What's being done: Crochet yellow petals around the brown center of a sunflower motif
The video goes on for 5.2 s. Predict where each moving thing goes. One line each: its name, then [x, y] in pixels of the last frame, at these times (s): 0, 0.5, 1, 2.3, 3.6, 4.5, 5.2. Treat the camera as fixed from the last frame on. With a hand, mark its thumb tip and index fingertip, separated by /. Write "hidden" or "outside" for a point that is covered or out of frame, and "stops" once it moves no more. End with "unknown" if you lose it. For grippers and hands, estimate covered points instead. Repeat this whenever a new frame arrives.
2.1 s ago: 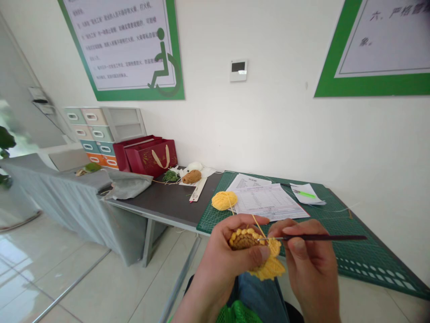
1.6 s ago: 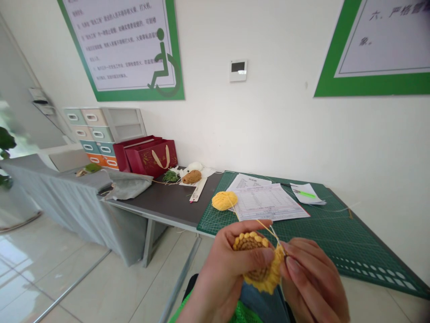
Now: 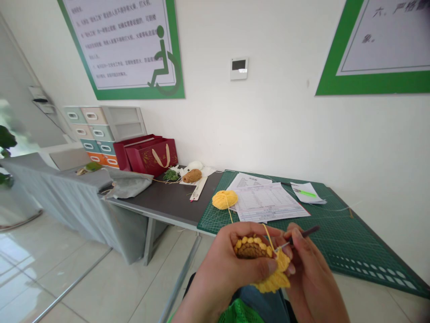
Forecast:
crocheted yellow and brown sunflower: [261, 260] [261, 259] [262, 268] [262, 260] [256, 256] [255, 257] [255, 251]
dark-handled crochet hook: [296, 240] [301, 240] hidden [307, 249] [318, 240] [341, 289] [284, 278]
left hand: [297, 269]/[280, 235] [299, 278]/[263, 212] [295, 270]/[271, 222] [294, 268]/[271, 227] [290, 265]/[267, 221] [286, 262]/[266, 226] [283, 253]/[260, 216]
right hand: [291, 231]/[289, 247] [292, 234]/[293, 256] unknown

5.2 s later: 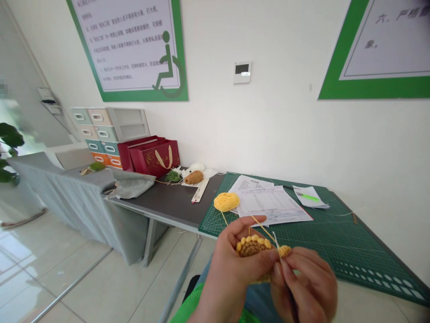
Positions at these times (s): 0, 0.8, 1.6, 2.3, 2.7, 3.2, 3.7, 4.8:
crocheted yellow and brown sunflower: [259, 254] [257, 252] [260, 260] [267, 273] [261, 256] [262, 258] [268, 274] [260, 258]
dark-handled crochet hook: [288, 283] [334, 283] [293, 247] [328, 287] [303, 244] [318, 260] [328, 270] [355, 288]
left hand: [286, 257]/[263, 219] [287, 252]/[267, 220] [291, 275]/[275, 227] [294, 282]/[280, 232] [297, 267]/[278, 233] [295, 266]/[274, 229] [294, 269]/[273, 230] [293, 264]/[272, 230]
right hand: [275, 257]/[271, 271] [290, 255]/[294, 261] [295, 242]/[289, 257] [316, 269]/[316, 274] [293, 237]/[291, 249] [284, 247]/[287, 250] [300, 254]/[300, 254] [310, 269]/[301, 269]

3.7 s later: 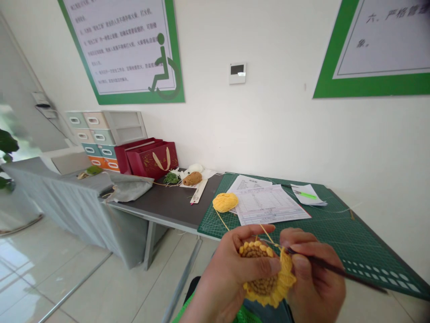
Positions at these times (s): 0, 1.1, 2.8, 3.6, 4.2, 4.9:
crocheted yellow and brown sunflower: [265, 272] [256, 257] [260, 265] [259, 256] [259, 257] [257, 264]
dark-handled crochet hook: [322, 266] [348, 282] hidden [292, 237] [303, 246] [292, 263]
left hand: [289, 266]/[270, 229] [288, 261]/[269, 228] [287, 260]/[273, 224] [288, 264]/[263, 215] [287, 275]/[260, 212] [290, 267]/[269, 221]
right hand: [296, 251]/[296, 252] [305, 265]/[296, 266] unknown

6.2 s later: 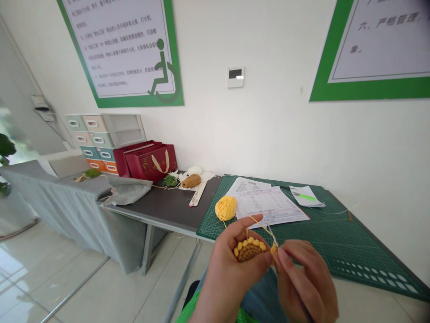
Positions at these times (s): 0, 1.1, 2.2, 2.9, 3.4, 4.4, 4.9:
crocheted yellow and brown sunflower: [253, 252] [255, 264] [257, 250] [259, 265] [265, 269] [260, 278] [260, 272]
dark-handled crochet hook: [278, 250] [321, 239] [305, 287] [315, 263] [320, 257] [315, 244] [300, 240]
left hand: [283, 258]/[264, 220] [278, 266]/[261, 226] [280, 249]/[262, 212] [282, 260]/[266, 221] [263, 253]/[247, 250] [284, 291]/[276, 221] [291, 289]/[283, 231]
right hand: [278, 253]/[282, 258] [307, 245]/[298, 246] [278, 255]/[284, 260] [288, 256]/[287, 253] [296, 246]/[295, 249] [314, 249]/[305, 254] [294, 231]/[293, 249]

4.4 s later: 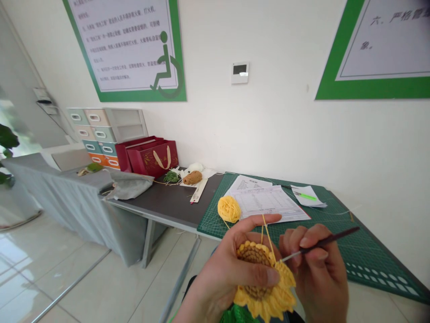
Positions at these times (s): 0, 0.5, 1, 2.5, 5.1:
crocheted yellow and brown sunflower: [262, 275] [262, 269] [262, 271] [264, 260] [258, 250]
dark-handled crochet hook: [318, 244] [302, 239] [304, 240] [351, 244] hidden
left hand: [287, 290]/[278, 220] [294, 288]/[286, 230] [294, 300]/[291, 242] [281, 253]/[265, 213] [282, 249]/[250, 200]
right hand: [317, 248]/[307, 253] [297, 230]/[296, 248] [305, 235]/[299, 249] [315, 248]/[312, 248] unknown

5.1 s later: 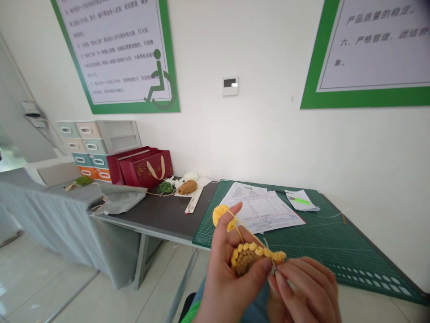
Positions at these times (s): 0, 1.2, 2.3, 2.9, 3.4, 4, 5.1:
crocheted yellow and brown sunflower: [251, 260] [244, 260] [251, 269] [263, 291] [265, 302] [264, 300] [259, 292]
dark-handled crochet hook: hidden [306, 296] [301, 255] [304, 251] [290, 286] [321, 266] [315, 264]
left hand: [273, 259]/[242, 209] [258, 254]/[248, 217] [273, 280]/[252, 214] [264, 257]/[253, 211] [274, 261]/[266, 222] [272, 266]/[263, 217] [293, 313]/[257, 214]

